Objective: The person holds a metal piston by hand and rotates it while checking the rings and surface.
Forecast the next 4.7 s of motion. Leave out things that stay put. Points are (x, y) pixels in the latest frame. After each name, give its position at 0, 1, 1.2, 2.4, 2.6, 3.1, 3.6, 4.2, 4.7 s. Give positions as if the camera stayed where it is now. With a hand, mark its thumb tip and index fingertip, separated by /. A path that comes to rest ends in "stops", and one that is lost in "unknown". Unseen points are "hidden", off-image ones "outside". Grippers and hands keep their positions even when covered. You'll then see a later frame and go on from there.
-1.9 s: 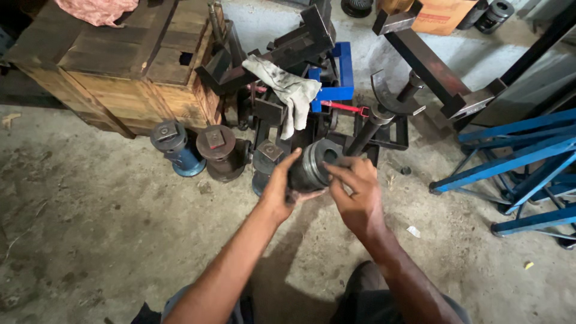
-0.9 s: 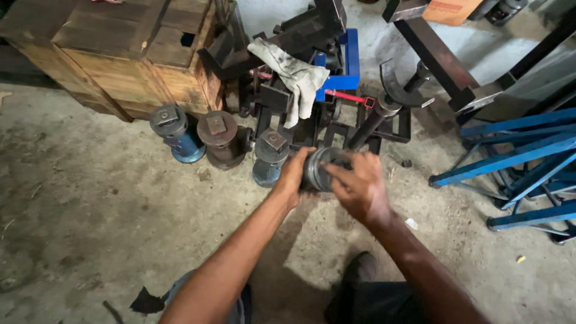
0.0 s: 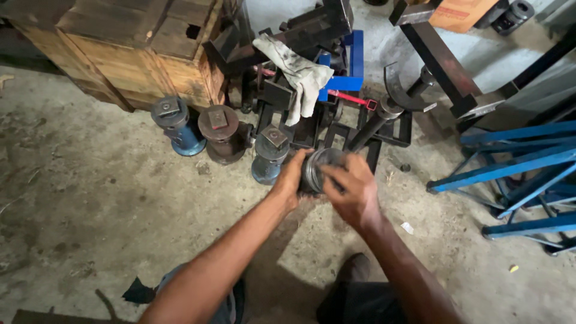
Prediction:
metal piston: (320, 171) (304, 189) (307, 191) (303, 184) (305, 179) (311, 171) (306, 163) (312, 169) (311, 170)
left hand: (304, 149)/(318, 154) (290, 167)/(310, 179) (290, 169)/(306, 176) (283, 164)/(294, 167) (283, 163)/(293, 164) (288, 154)/(297, 154) (283, 148)/(293, 147) (291, 150)/(303, 153) (292, 151)/(303, 153)
right hand: (329, 174)/(325, 162) (312, 193)/(304, 183) (317, 177)/(312, 174) (306, 184)/(311, 185) (307, 180)/(311, 182) (315, 176)/(318, 178) (312, 170)/(316, 171) (315, 165)/(318, 165) (314, 171)/(319, 171)

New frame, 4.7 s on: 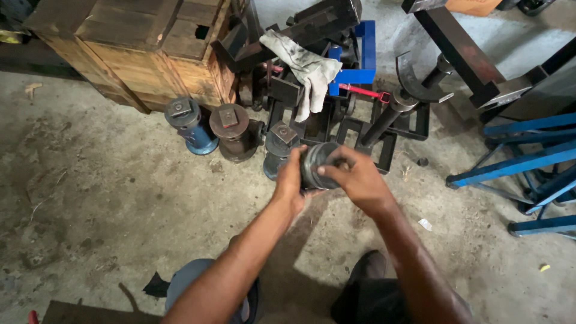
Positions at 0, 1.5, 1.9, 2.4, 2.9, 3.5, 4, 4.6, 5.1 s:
right hand: (321, 168)/(326, 168) (317, 167)/(324, 164) (317, 169)/(324, 168) (323, 164)/(328, 163) (332, 147)/(334, 149) (327, 153)/(334, 154) (336, 142)/(341, 144) (336, 141)/(338, 143) (330, 153)/(333, 156)

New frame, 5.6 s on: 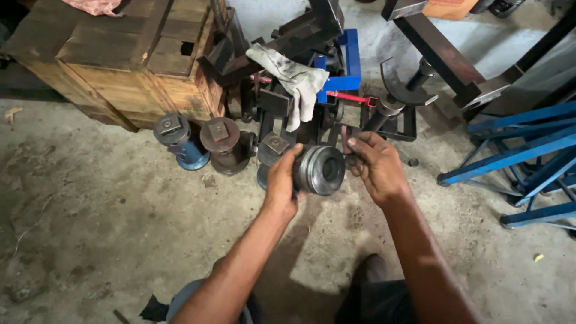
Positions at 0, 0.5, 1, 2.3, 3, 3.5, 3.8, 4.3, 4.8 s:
thin abrasive strip: (345, 140) (348, 144) (319, 147) hidden hidden hidden hidden hidden hidden
right hand: (353, 140)/(349, 137) (345, 150)/(344, 146) (325, 164)/(325, 152) (323, 159)/(322, 149) (320, 166)/(320, 155) (326, 156)/(327, 146) (323, 158)/(324, 149) (316, 178)/(315, 172) (312, 173)/(314, 172)

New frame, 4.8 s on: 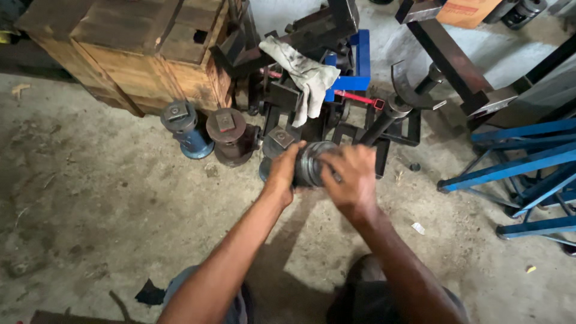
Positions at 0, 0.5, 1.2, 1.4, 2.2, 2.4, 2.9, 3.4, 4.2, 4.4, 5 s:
metal piston: (315, 165) (316, 168) (332, 171) (341, 184) (332, 184) (333, 185) (333, 184) (333, 184) (354, 185) (354, 185) (353, 192)
thin abrasive strip: hidden (317, 148) (356, 135) (359, 142) (345, 151) (346, 151) (347, 151) (345, 150) (370, 138) (369, 137) (365, 136)
left hand: (298, 142)/(307, 147) (302, 142)/(312, 148) (306, 145)/(322, 148) (317, 154)/(331, 158) (313, 158)/(330, 171) (315, 158)/(331, 170) (314, 159)/(331, 167) (315, 159)/(331, 166) (330, 160)/(342, 165) (332, 160)/(343, 164) (335, 161)/(351, 173)
right hand: (320, 167)/(322, 166) (323, 165)/(321, 156) (361, 155)/(356, 143) (368, 151)/(360, 146) (356, 160)/(347, 156) (356, 160)/(347, 156) (356, 161)/(346, 158) (355, 162)/(346, 158) (377, 146)/(369, 144) (376, 144)/(370, 140) (373, 143)/(369, 140)

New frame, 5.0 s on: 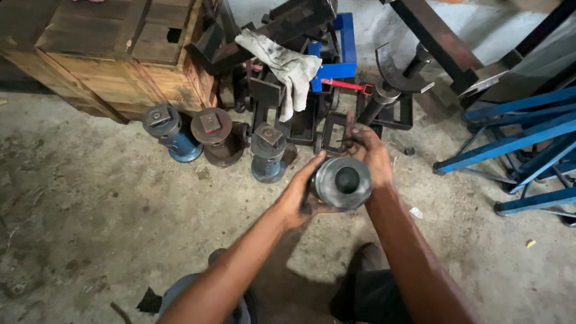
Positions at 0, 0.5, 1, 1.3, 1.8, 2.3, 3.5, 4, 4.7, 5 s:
metal piston: (341, 184) (315, 161) (306, 159) stops
thin abrasive strip: (349, 125) (338, 139) (327, 139) (321, 139) (311, 139) (313, 135) (313, 136) (298, 150) (309, 137) (311, 134)
left hand: (319, 154)/(337, 164) (289, 141)/(311, 143) (286, 140)/(303, 144) stops
right hand: (358, 131)/(353, 128) (340, 144)/(338, 133) (314, 158)/(314, 148) (315, 161)/(314, 157) (325, 153)/(321, 139) (326, 153)/(319, 140) (325, 150)/(315, 134) (314, 165)/(308, 150) (320, 151)/(312, 135) (323, 150)/(314, 135)

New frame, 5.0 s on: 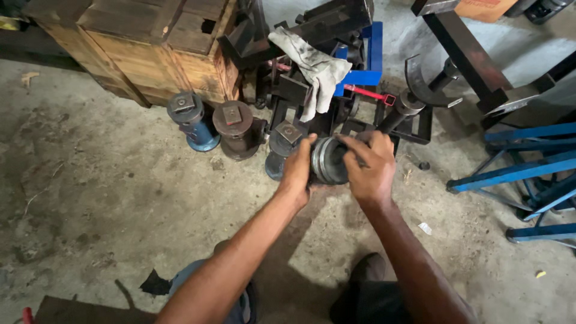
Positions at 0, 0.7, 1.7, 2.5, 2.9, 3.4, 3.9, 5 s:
metal piston: (328, 161) (327, 160) (323, 157) (322, 155) (325, 154) (326, 161) (324, 160) (323, 148)
thin abrasive strip: (337, 137) (330, 142) (341, 141) (329, 152) (323, 158) (336, 143) (338, 146) (359, 151)
left hand: (310, 138)/(322, 145) (307, 136)/(321, 141) (301, 136)/(312, 141) (299, 134)/(313, 141) (302, 134)/(318, 144) (306, 139)/(321, 145) (303, 137)/(316, 141) (292, 132)/(310, 131)
right hand: (346, 154)/(340, 137) (341, 160)/(335, 143) (341, 160)/(336, 143) (341, 167)/(340, 152) (332, 172)/(329, 159) (341, 161)/(339, 151) (341, 162)/(339, 148) (360, 157)/(354, 147)

